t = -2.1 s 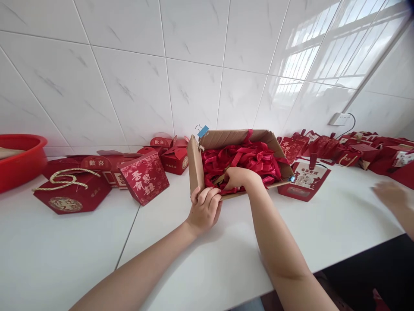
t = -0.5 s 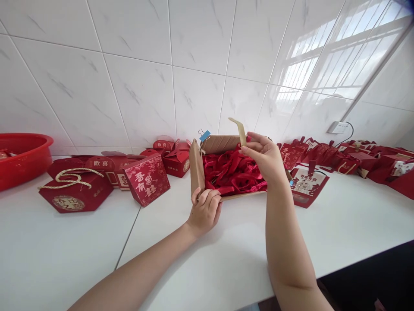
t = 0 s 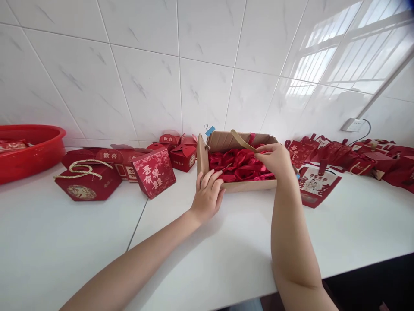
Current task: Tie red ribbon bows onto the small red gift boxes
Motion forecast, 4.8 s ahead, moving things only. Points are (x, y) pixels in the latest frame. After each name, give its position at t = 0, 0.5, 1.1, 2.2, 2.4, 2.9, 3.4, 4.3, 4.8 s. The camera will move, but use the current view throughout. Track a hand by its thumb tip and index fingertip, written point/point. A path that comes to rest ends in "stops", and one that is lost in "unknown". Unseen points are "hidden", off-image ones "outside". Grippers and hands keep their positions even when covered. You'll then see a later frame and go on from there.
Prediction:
gold handle strap: (243, 142) (296, 147) (298, 190) (243, 127) (245, 132) (254, 117) (242, 103) (212, 118) (292, 127)
left hand: (223, 189)/(225, 183) (206, 154)/(206, 170) (222, 178)/(225, 187) (203, 156)/(207, 158) (196, 150)/(200, 150) (203, 151)/(209, 155) (201, 149)/(209, 152) (214, 154)/(221, 157) (161, 140)/(152, 139)
right hand: (254, 156)/(254, 154) (236, 168)/(235, 163) (214, 164)/(206, 164) (211, 158)/(218, 157) (206, 152)/(207, 151) (211, 152)/(213, 153) (216, 151)/(211, 151) (216, 157)/(212, 148) (231, 149)/(233, 149)

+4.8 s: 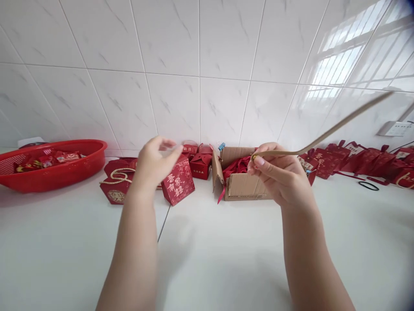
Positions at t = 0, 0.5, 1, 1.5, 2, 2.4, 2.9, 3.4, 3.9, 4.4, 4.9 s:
gold handle strap: (320, 138) (321, 161) (279, 183) (272, 185) (266, 202) (297, 183) (218, 133) (214, 158) (216, 164) (217, 165) (222, 177)
red floral gift pouch: (177, 181) (191, 178) (220, 191) (223, 184) (225, 185) (229, 183) (230, 174) (229, 175) (234, 176) (236, 175) (237, 169)
left hand: (188, 151)/(179, 149) (193, 167)/(187, 151) (219, 160)/(209, 137) (222, 153)/(219, 158) (229, 155)/(225, 160) (232, 161)/(229, 165) (229, 155)/(220, 142) (212, 154)/(219, 150) (221, 162)/(225, 159) (220, 164)/(224, 160) (226, 177)/(231, 172)
right hand: (255, 159)/(257, 159) (253, 158)/(256, 155) (229, 167)/(232, 164) (238, 159)/(240, 157) (236, 165)/(237, 161) (240, 162)/(251, 150) (232, 168)/(241, 166) (227, 175)/(231, 178) (227, 175)/(234, 176) (230, 175)/(238, 175) (236, 171)/(247, 178)

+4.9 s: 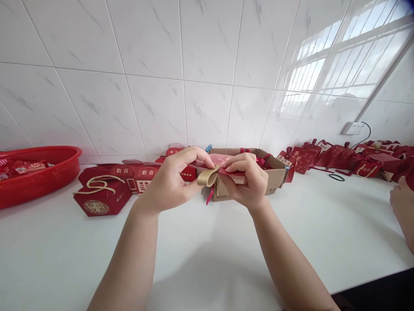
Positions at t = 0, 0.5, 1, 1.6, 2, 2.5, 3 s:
gold handle strap: (207, 177) (198, 173) (196, 163) (202, 157) (207, 150) (210, 150) (213, 149)
red floral gift pouch: (221, 168) (217, 172) (210, 169) (217, 171) (215, 171) (212, 179) (215, 181)
left hand: (211, 176)/(215, 171) (209, 168)/(214, 168) (217, 162)/(216, 162) (221, 165)/(226, 159) (221, 161)/(225, 158) (216, 163)/(214, 161) (217, 163)/(218, 159)
right hand: (220, 170)/(230, 176) (221, 171)/(231, 173) (235, 165)/(237, 168) (235, 164)/(246, 160) (227, 164)/(250, 156) (221, 163)/(239, 156) (223, 163)/(237, 161)

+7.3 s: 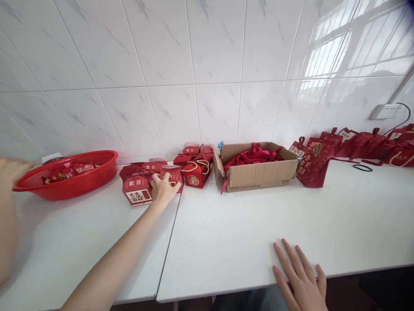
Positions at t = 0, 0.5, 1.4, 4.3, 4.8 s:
red gift box with white label and orange top: (171, 179) (181, 184) (209, 184) stops
left hand: (179, 182)/(171, 178) (183, 189)/(177, 181) (208, 192)/(206, 179) (152, 172)/(132, 172) (138, 176)/(110, 169)

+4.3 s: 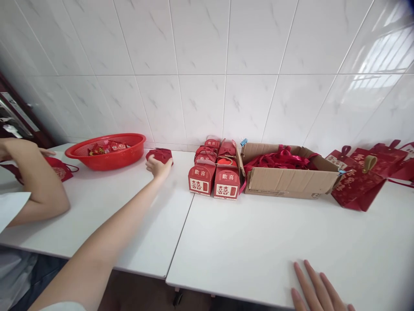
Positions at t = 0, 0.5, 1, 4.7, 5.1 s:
red gift box with dark red cord: (160, 158) (158, 160) (163, 206) (244, 198) (244, 198)
red satin ribbon: hidden hidden hidden (290, 163) (266, 169)
left hand: (173, 158)/(156, 156) (160, 160)/(137, 150) (156, 202)/(149, 187) (281, 159)/(282, 160) (273, 152)/(267, 167)

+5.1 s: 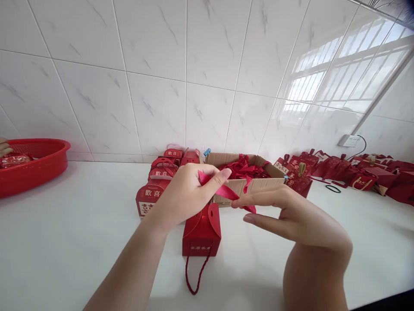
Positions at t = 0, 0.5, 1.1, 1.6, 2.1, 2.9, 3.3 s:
red satin ribbon: (226, 192) (245, 193) (225, 194) (250, 216) (235, 217) (250, 232) (248, 232)
left hand: (231, 173)/(228, 189) (148, 140)/(143, 130) (175, 144)/(173, 131) (229, 186)/(226, 175) (233, 185)/(226, 161) (207, 218)/(204, 217) (209, 217)/(208, 217)
right hand: (247, 220)/(231, 211) (297, 242)/(291, 248) (279, 191)/(283, 195) (236, 196)/(244, 204) (232, 194)/(234, 201) (230, 218)/(247, 215) (226, 217)/(239, 215)

